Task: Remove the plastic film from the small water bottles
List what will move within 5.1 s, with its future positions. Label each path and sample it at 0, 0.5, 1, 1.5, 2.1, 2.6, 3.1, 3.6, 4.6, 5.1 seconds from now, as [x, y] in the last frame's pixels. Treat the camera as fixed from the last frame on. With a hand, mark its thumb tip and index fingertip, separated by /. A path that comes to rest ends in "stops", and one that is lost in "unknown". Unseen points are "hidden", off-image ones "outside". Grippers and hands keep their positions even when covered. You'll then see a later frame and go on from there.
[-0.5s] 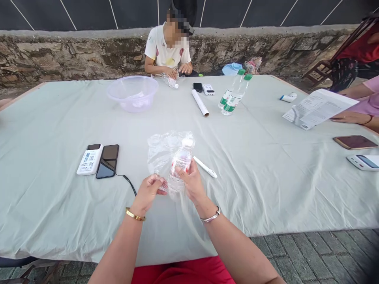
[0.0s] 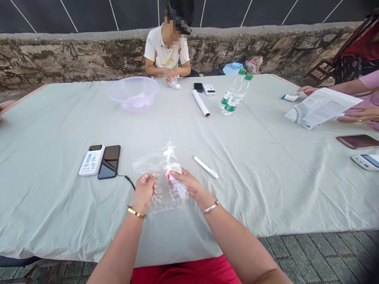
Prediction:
small water bottle with red label: [175, 175] [172, 168] [179, 163] [189, 147] stops
clear plastic film: [156, 177] [158, 184] [138, 189] [144, 184] [159, 231] [140, 213] [171, 200] [153, 179] [157, 182] [159, 178]
left hand: [156, 172]/[155, 177] [153, 171]/[156, 176] [114, 180]/[114, 188] [151, 193]/[150, 203] [181, 262]/outside [120, 196]/[117, 200] [161, 213]/[162, 176] [131, 174]/[132, 172] [157, 180]/[155, 172] [158, 176]/[155, 170]
right hand: [170, 172]/[169, 173] [169, 173]/[173, 158] [180, 172]/[183, 166] [179, 153]/[190, 145] [169, 183]/[135, 177] [169, 239]/[163, 237] [187, 215]/[191, 222] [173, 192]/[176, 195] [160, 193]/[157, 178] [165, 184]/[159, 174]

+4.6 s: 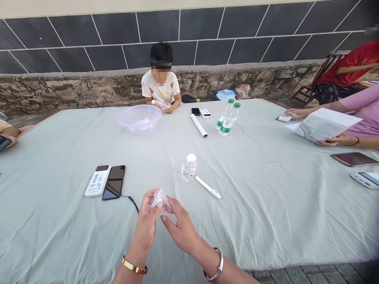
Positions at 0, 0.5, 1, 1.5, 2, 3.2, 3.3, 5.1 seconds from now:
small water bottle with red label: [189, 168] [189, 168] [190, 167] [188, 144] [190, 131] stops
small water bottle with red label: [160, 105] [160, 105] [160, 105] [160, 105] [160, 105] [160, 105] [160, 105] [171, 118]
clear plastic film: [161, 202] [162, 199] [150, 189] [147, 188] [145, 182] [139, 117] [139, 117] hidden
clear plastic film: hidden hidden hidden [181, 116] [181, 116] [181, 116] [181, 116] [175, 122]
left hand: [161, 200]/[158, 192] [161, 196]/[158, 190] [154, 190]/[152, 190] [155, 188]/[155, 189] [151, 181]/[149, 181] [161, 148]/[161, 150] [177, 175]/[176, 179] [183, 183]/[183, 188]
right hand: [163, 214]/[160, 199] [168, 205]/[162, 194] [183, 175]/[189, 168] [182, 152]/[190, 149] [186, 140]/[195, 137] [184, 152]/[182, 150] [184, 153]/[181, 152] [174, 131]/[179, 129]

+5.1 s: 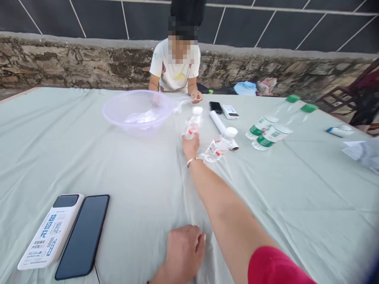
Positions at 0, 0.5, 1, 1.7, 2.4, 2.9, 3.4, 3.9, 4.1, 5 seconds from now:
small water bottle with red label: [193, 125] [224, 262] outside outside outside outside outside outside outside outside
clear plastic film: [193, 125] [222, 263] outside outside outside outside outside outside outside outside
white pen-shaped cutter: hidden [263, 281] [263, 281] [215, 266] [223, 234] [228, 232] stops
left hand: [200, 237]/[200, 248] [193, 275]/[190, 270] outside/[186, 275] [169, 261]/[175, 261] [170, 274]/[173, 269] outside/[168, 269] outside outside outside outside
right hand: [187, 137]/[194, 134] [204, 252]/[209, 238] outside/[213, 273] [219, 277]/[212, 268] [227, 250]/[224, 233] outside/[188, 263] outside/[189, 276] outside outside outside/[197, 254]

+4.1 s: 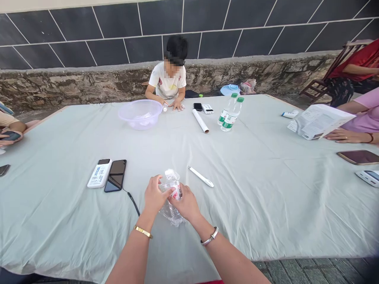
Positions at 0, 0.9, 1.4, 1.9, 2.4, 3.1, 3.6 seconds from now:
small water bottle with red label: [174, 196] [175, 193] [177, 196] [182, 197] [187, 198] [195, 188] [183, 146]
clear plastic film: [171, 199] [164, 193] [159, 197] [156, 200] [153, 204] [150, 205] [154, 198]
left hand: [170, 187]/[164, 181] [157, 192]/[155, 197] [144, 196]/[141, 203] [133, 198]/[129, 204] [125, 200]/[120, 206] [118, 196]/[114, 201] [141, 205]/[138, 214]
right hand: [170, 196]/[173, 191] [173, 190]/[178, 179] [178, 195]/[178, 179] unknown

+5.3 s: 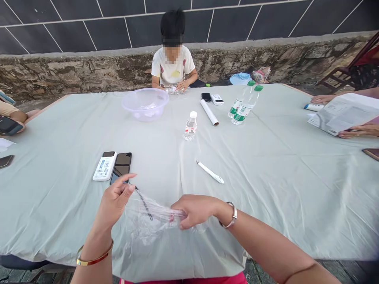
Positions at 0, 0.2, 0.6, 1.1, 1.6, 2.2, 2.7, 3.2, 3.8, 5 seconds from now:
small water bottle with red label: [172, 91] [172, 91] [172, 91] [172, 91] [172, 91] [172, 91] [172, 91] [172, 91] [172, 91] [163, 99]
small water bottle with red label: [191, 126] [191, 126] [191, 126] [191, 126] [191, 126] [191, 126] [191, 126] [192, 119] [193, 112] [186, 93]
clear plastic film: [152, 216] [171, 213] [169, 203] [167, 190] [159, 179] [155, 136] [154, 102] hidden hidden hidden
clear plastic film: hidden hidden hidden hidden hidden hidden hidden [178, 85] [178, 85] [173, 100]
left hand: [140, 192]/[138, 184] [152, 218]/[148, 216] [167, 184]/[165, 191] [165, 179]/[166, 181] [161, 175]/[160, 170] [152, 131]/[157, 132] [173, 151]/[171, 152] [172, 173]/[173, 172] [173, 181]/[175, 180] unknown
right hand: [182, 231]/[173, 226] [189, 197]/[186, 196] [170, 212]/[173, 208] [169, 203]/[168, 177] [174, 195]/[174, 176] [182, 190]/[176, 185] [184, 152]/[185, 146] [185, 139]/[187, 135] [186, 133]/[190, 130] [174, 115]/[185, 113]

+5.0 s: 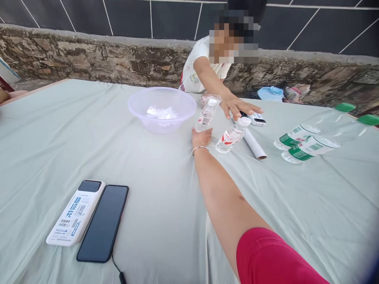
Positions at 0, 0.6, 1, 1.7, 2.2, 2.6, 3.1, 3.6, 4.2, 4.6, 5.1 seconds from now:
white pen-shaped cutter: [269, 274] [269, 274] [269, 274] [269, 274] [258, 259] outside outside outside outside stops
right hand: [195, 128]/[211, 128] [199, 267]/[203, 258] outside outside [265, 275]/[258, 267] outside/[257, 276] outside outside/[271, 267] outside/[229, 264] outside/[224, 256] outside/[220, 268]

